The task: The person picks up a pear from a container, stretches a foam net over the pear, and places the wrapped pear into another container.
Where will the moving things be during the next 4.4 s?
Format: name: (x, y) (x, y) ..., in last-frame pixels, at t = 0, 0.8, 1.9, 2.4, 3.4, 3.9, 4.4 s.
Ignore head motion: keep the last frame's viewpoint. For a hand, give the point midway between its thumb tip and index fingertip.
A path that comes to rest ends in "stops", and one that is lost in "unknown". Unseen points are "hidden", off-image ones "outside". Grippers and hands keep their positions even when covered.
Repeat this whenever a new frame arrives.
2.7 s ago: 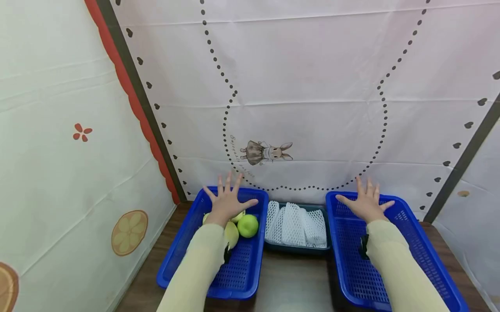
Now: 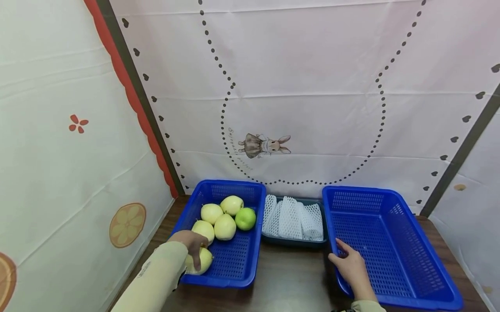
pale yellow pear: (198, 261) (222, 247) (260, 239) (271, 242) (292, 251) (295, 260) (294, 262)
left hand: (194, 257) (218, 242) (253, 233) (263, 233) (282, 243) (285, 254) (286, 256)

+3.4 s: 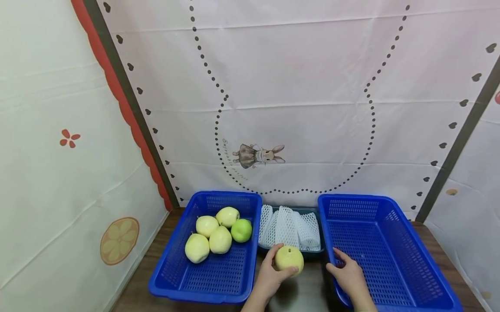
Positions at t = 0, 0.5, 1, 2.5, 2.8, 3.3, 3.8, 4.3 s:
pale yellow pear: (289, 261) (293, 271) stops
white foam net sleeve: (285, 227) (285, 227) (285, 227) (285, 227) (287, 228) (289, 225) (294, 219) (282, 225)
left hand: (279, 253) (282, 264) (283, 266) (251, 254) (251, 254) (250, 254) (250, 253) (246, 241)
right hand: (322, 256) (322, 256) (322, 256) (285, 209) (281, 222) (285, 217) (291, 212) (279, 218)

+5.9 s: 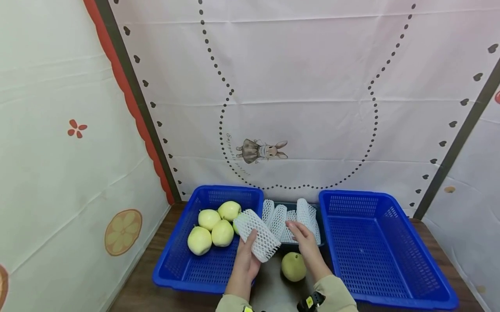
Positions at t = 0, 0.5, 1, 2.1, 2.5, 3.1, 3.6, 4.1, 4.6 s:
pale yellow pear: (294, 267) (294, 266) (295, 266) (284, 255) (279, 251) (278, 244) (274, 237) (272, 234) (279, 237)
white foam net sleeve: (257, 236) (254, 235) (253, 234) (254, 234) (260, 232) (275, 234) (272, 230) (272, 230) (279, 232)
left hand: (242, 224) (233, 223) (235, 224) (236, 225) (248, 227) (264, 233) (262, 233) (261, 235) (267, 236)
right hand: (278, 222) (282, 249) (282, 262) (277, 246) (275, 242) (275, 233) (275, 235) (277, 235) (277, 228)

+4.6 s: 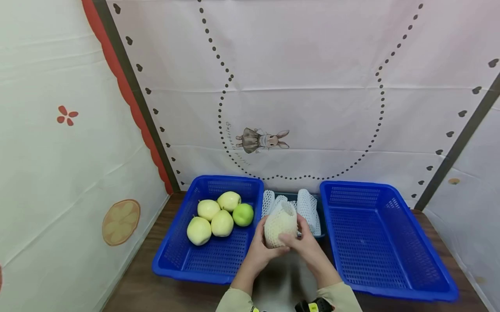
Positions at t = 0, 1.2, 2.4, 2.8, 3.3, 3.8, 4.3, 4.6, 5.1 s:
pale yellow pear: (280, 231) (345, 197) (340, 207) stops
white foam net sleeve: (280, 225) (347, 194) (341, 203) (344, 208) stops
left hand: (268, 229) (268, 228) (268, 229) (268, 229) (268, 229) (264, 224) (190, 210) (197, 227) (194, 225)
right hand: (278, 221) (338, 195) (334, 206) unknown

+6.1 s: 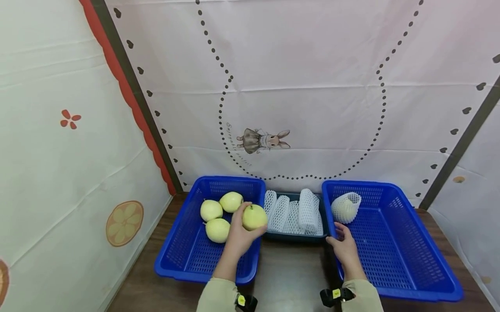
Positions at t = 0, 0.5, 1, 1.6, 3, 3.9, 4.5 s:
pale yellow pear: (255, 218) (277, 225) (290, 235) (296, 246) (299, 259) stops
white foam net sleeve: (308, 210) (308, 210) (308, 210) (308, 210) (308, 210) (307, 209) (306, 197)
left hand: (248, 212) (270, 218) (283, 229) (289, 241) (293, 253) (249, 240) (249, 239)

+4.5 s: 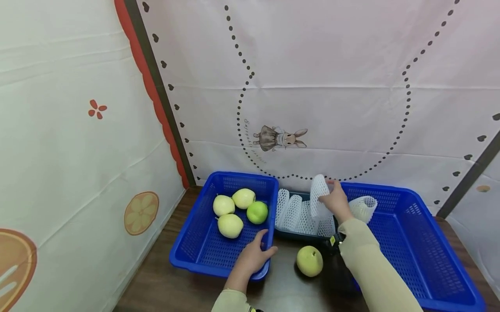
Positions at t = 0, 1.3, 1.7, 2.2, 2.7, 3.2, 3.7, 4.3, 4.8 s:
pale yellow pear: (309, 261) (309, 261) (309, 261) (310, 260) (310, 260) (300, 257) (293, 251) (294, 241) (291, 237)
white foam net sleeve: (320, 198) (300, 229) (282, 225) (261, 221) (260, 221) (263, 221) (272, 222) (283, 226) (289, 223)
left hand: (262, 236) (279, 225) (273, 218) (252, 214) (250, 213) (251, 215) (262, 218) (284, 229) (278, 228)
right hand: (312, 189) (303, 221) (300, 220) (301, 243) (300, 258) (289, 252) (287, 241) (290, 229) (291, 229)

